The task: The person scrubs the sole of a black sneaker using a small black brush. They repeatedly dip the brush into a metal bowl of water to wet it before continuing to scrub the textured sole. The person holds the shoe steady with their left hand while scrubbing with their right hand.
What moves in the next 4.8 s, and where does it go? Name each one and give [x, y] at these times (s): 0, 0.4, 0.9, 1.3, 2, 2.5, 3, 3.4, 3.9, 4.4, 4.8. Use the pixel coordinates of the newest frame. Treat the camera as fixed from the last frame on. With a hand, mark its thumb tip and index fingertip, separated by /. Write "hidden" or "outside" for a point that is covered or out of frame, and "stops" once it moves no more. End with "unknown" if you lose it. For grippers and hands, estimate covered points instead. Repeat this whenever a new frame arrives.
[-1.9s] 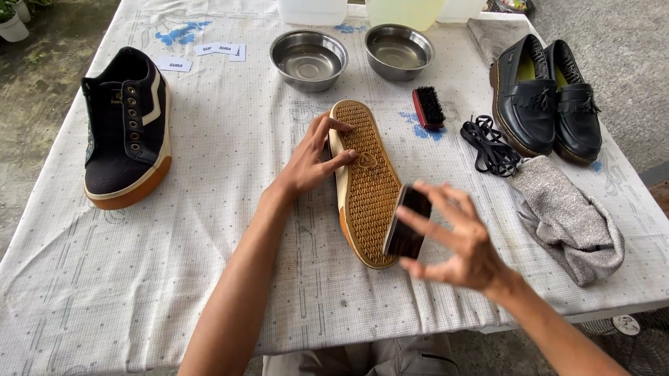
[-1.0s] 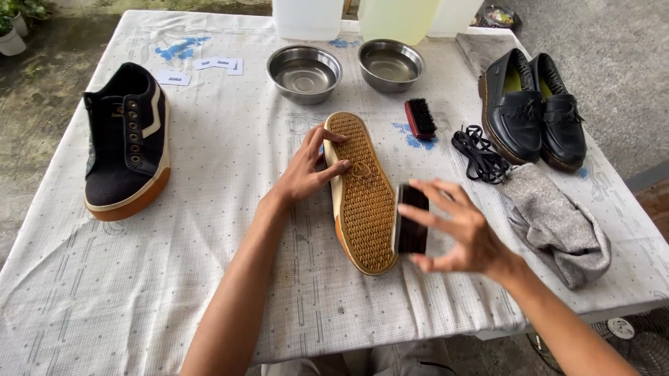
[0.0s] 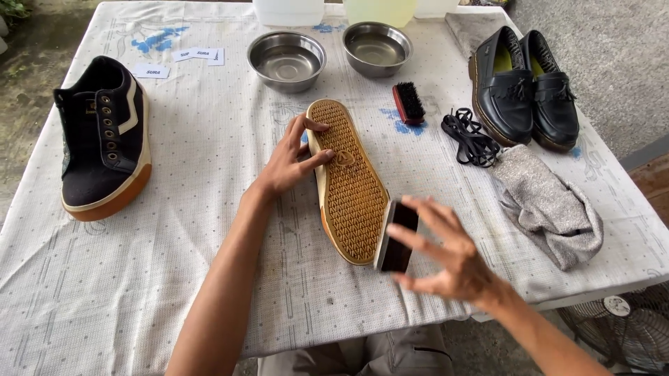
black brush with white bristles: [396, 237] [396, 233] [405, 220] [375, 155] [353, 113] [385, 175] [353, 120] [384, 174] [372, 158] [367, 140] [369, 189]
left hand: [338, 153]/[326, 130] [335, 154]/[324, 130] [330, 154]/[323, 130] [330, 153]/[323, 130] [330, 153]/[324, 128] [332, 153]/[326, 129] [329, 151]/[323, 128] [330, 152]/[325, 129] [331, 151]/[324, 126] [332, 155]/[323, 112] [329, 154]/[316, 101]
right hand: [386, 275]/[383, 232] [391, 270]/[381, 228] [419, 257]/[390, 213] [396, 183]/[359, 147] [372, 142]/[340, 105] [406, 207]/[360, 172] [370, 148]/[338, 110] [403, 206]/[359, 171] [386, 188]/[350, 151] [375, 171]/[354, 132] [383, 224]/[344, 185]

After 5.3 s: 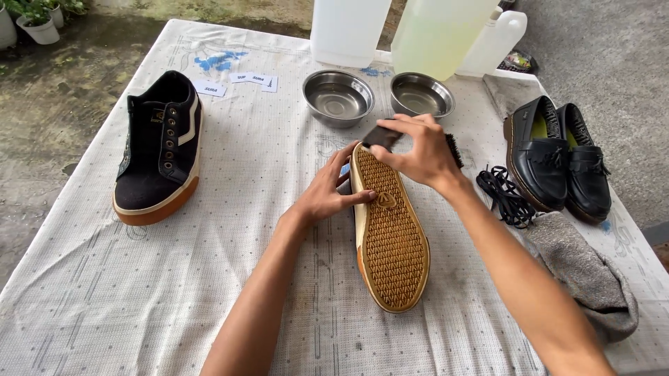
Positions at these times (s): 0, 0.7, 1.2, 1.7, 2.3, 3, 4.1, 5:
black brush with white bristles: [382, 137] [372, 134] [390, 157] [396, 144] [404, 188] [425, 200] [404, 257] [400, 244]
left hand: [377, 200]/[361, 142] [376, 199]/[356, 145] [384, 210]/[370, 142] [390, 216]/[373, 143] [388, 218]/[372, 142] [389, 219]/[374, 142] stops
right hand: [376, 153]/[380, 126] [355, 150]/[373, 129] [378, 181]/[389, 145] [383, 157]/[398, 133] [400, 220]/[398, 174] [410, 229]/[419, 190] [378, 290]/[404, 235] [368, 269]/[402, 227]

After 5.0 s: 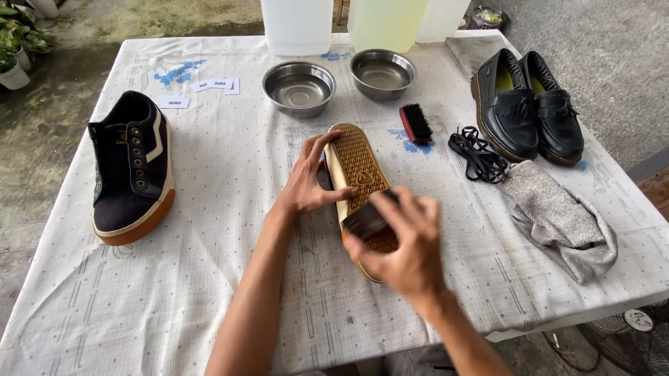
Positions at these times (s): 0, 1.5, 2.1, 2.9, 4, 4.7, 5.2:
black brush with white bristles: [371, 215] [360, 201] [363, 238] [368, 228] [409, 252] [404, 269] [413, 271]
left hand: [357, 194]/[340, 127] [361, 183]/[343, 131] [357, 179]/[343, 127] [361, 181]/[344, 130] [360, 180]/[345, 130] [357, 182]/[345, 133] [357, 186]/[344, 135]
right hand: [345, 244]/[371, 199] [361, 241]/[349, 187] [376, 274]/[346, 227] [381, 262]/[350, 224] [413, 288]/[399, 238] [381, 294]/[409, 251] [385, 296]/[427, 256]

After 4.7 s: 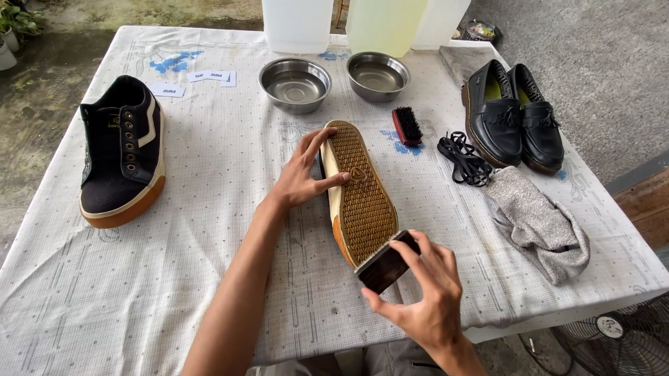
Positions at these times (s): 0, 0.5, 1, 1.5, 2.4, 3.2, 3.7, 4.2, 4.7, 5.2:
black brush with white bristles: [388, 262] [396, 265] [399, 237] [405, 210] [406, 226] [383, 167] [382, 167] [357, 135] [377, 168] [338, 119]
right hand: [364, 286]/[393, 245] [368, 287]/[410, 251] [387, 275]/[401, 221] [401, 250]/[396, 197] [414, 263]/[390, 215] [398, 195]/[361, 153] [395, 196]/[355, 152] [369, 164]/[340, 121] [390, 197]/[355, 152] [348, 140]/[326, 107]

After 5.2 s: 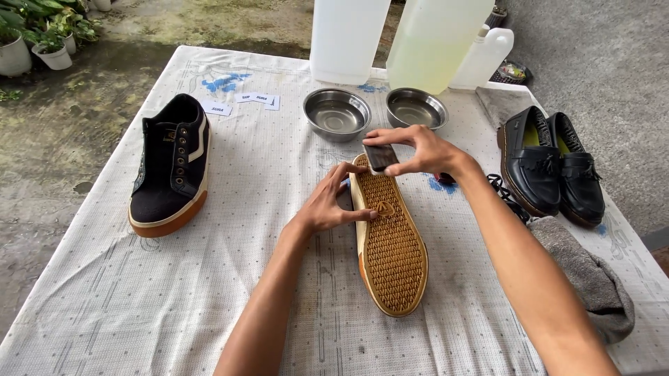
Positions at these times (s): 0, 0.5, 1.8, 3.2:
black brush with white bristles: [379, 155] [402, 229] [392, 277] [433, 284]
right hand: [388, 176]/[368, 142] [410, 261]/[381, 218] [369, 306]/[393, 255] [414, 317]/[434, 266]

